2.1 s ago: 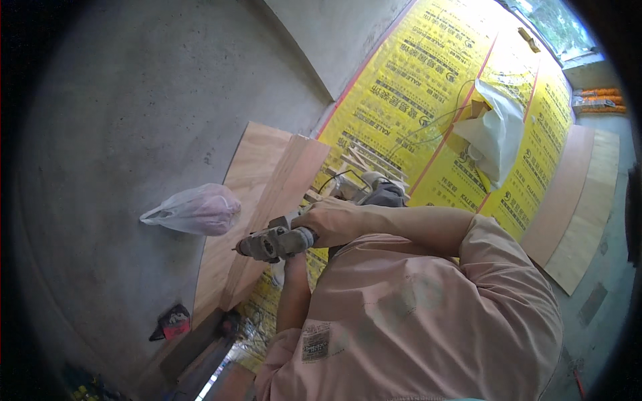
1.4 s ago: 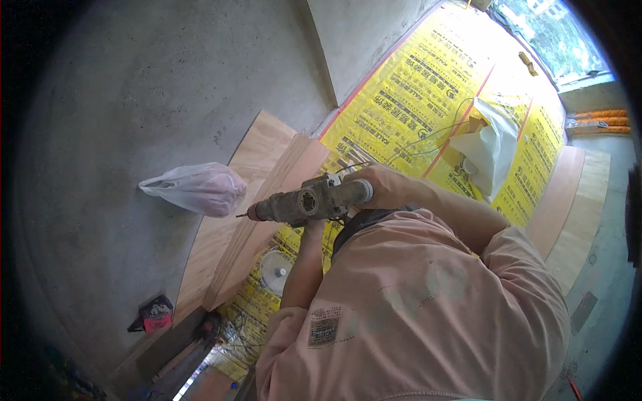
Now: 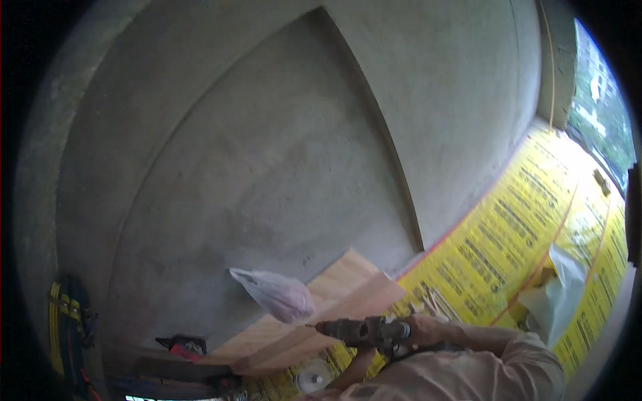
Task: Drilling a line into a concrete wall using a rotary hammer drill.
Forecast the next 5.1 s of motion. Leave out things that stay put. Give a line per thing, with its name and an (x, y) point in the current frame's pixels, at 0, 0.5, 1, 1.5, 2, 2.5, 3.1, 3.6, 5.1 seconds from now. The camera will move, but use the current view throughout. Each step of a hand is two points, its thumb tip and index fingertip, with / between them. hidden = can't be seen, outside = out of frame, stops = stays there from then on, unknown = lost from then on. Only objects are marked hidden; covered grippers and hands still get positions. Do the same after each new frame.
gray and green corded rotary hammer drill: (367, 332) (394, 183) (369, 87) (356, 82) (354, 81) (351, 65) (343, 58) (350, 59) (369, 46)
left hand: (373, 351)/(375, 342) (365, 178)/(372, 167) (330, 84)/(334, 82) (321, 86)/(327, 84) (324, 84)/(326, 83) (340, 78)/(334, 76) (341, 79)/(332, 74) (344, 66)/(342, 69) (350, 57)/(350, 59)
right hand: (403, 342)/(397, 332) (452, 233)/(451, 211) (427, 109)/(424, 113) (397, 106)/(396, 111) (392, 101)/(394, 102) (370, 86)/(372, 76) (370, 80)/(376, 72) (368, 76)/(376, 64) (386, 74)/(396, 61)

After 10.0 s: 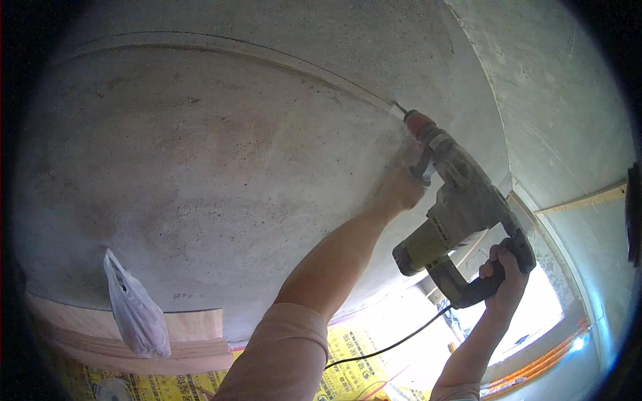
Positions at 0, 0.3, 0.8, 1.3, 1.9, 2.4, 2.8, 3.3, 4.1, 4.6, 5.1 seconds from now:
gray and green corded rotary hammer drill: (463, 197) (461, 194) (460, 193) (461, 191) (461, 189) (463, 189) (447, 185) (459, 186) (452, 187) (457, 204) (423, 229)
left hand: (424, 180)/(418, 177) (423, 178)/(417, 175) (421, 178)/(416, 176) (423, 177)/(416, 174) (423, 174)/(420, 173) (425, 174)/(419, 174) (414, 168)/(414, 169) (423, 171)/(418, 171) (410, 170)/(403, 167) (412, 186)/(400, 183) (371, 191)/(367, 188)
right hand: (502, 248)/(504, 243) (500, 247)/(503, 242) (500, 243)/(504, 238) (497, 241)/(502, 237) (497, 240)/(502, 236) (499, 240)/(503, 234) (493, 235)/(496, 230) (498, 234)/(502, 229) (496, 229)/(498, 226) (509, 255)/(506, 245) (485, 302)/(483, 292)

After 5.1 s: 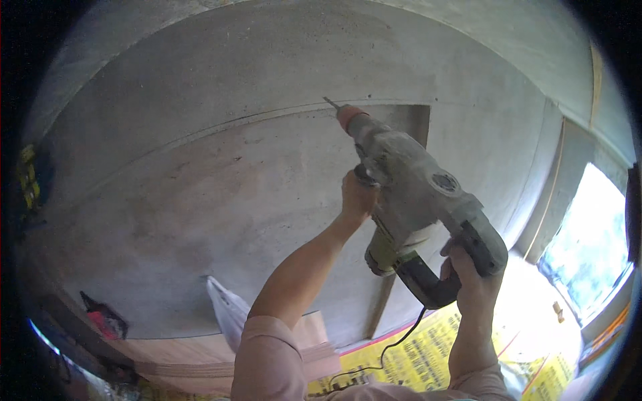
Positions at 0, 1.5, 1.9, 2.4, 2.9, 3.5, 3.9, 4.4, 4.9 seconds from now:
gray and green corded rotary hammer drill: (413, 195) (358, 179) (353, 169) (353, 172) (359, 169) (355, 169) (363, 163) stops
left hand: (383, 177)/(381, 175) (337, 161)/(339, 161) (343, 159)/(343, 162) (346, 158)/(347, 162) (353, 158)/(353, 163) (358, 154)/(354, 157) (356, 155)/(355, 155) (358, 152)/(356, 151) (360, 151)/(358, 151)
right hand: (457, 248)/(457, 239) (372, 234)/(371, 228) (369, 231)/(379, 213) (370, 247)/(388, 222) (381, 244)/(396, 219) (375, 250)/(389, 228) (382, 237)/(397, 216) (378, 233)/(392, 210) (373, 235)/(385, 211)

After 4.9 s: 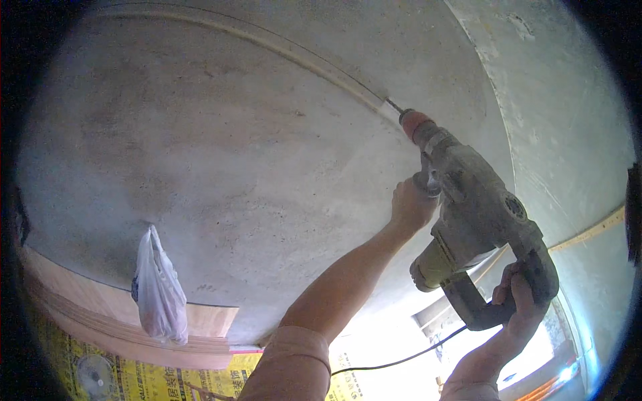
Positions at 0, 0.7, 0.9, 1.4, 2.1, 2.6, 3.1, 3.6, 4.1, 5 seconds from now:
gray and green corded rotary hammer drill: (472, 206) (480, 201) (476, 201) (478, 198) (480, 196) (478, 192) (484, 193) (480, 191) (484, 190) (479, 185)
left hand: (439, 189)/(429, 186) (446, 185)/(435, 183) (445, 184)/(435, 180) (444, 183)/(435, 181) (446, 178)/(438, 177) (445, 176)/(440, 175) (447, 175)/(443, 175) (444, 173)/(441, 171) (445, 169)/(444, 169) (445, 167)/(439, 167)
right hand: (518, 272)/(522, 258) (521, 272)/(524, 258) (519, 271)/(523, 255) (520, 266)/(523, 253) (521, 261)/(523, 254) (521, 259)/(523, 252) (527, 259)/(526, 248) (524, 259)/(523, 250) (523, 256)/(522, 252) (519, 249)/(518, 240)

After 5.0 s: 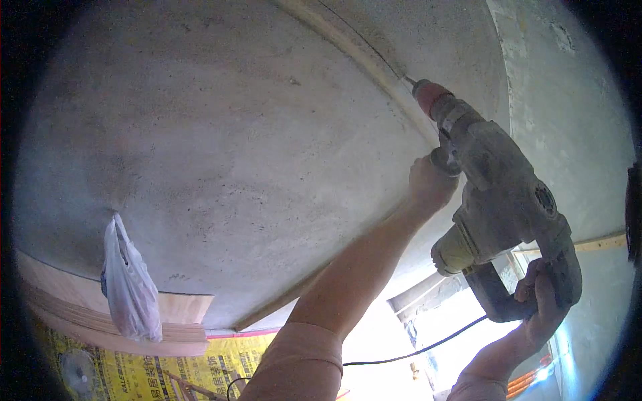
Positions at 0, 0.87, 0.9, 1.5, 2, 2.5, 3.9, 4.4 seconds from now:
gray and green corded rotary hammer drill: (500, 191) (501, 188) (501, 189) (496, 186) (494, 185) (490, 188) (330, 385) outside
left hand: (457, 163)/(449, 162) (456, 163)/(452, 162) (456, 164)/(451, 162) (451, 162)/(445, 159) (449, 159)/(443, 157) (445, 165)/(437, 163) (304, 369)/(297, 355) (257, 397)/(253, 389)
right hand: (540, 271)/(538, 260) (541, 269)/(539, 262) (541, 271)/(539, 264) (537, 268)/(538, 257) (534, 269)/(537, 254) (535, 266)/(537, 258) outside outside

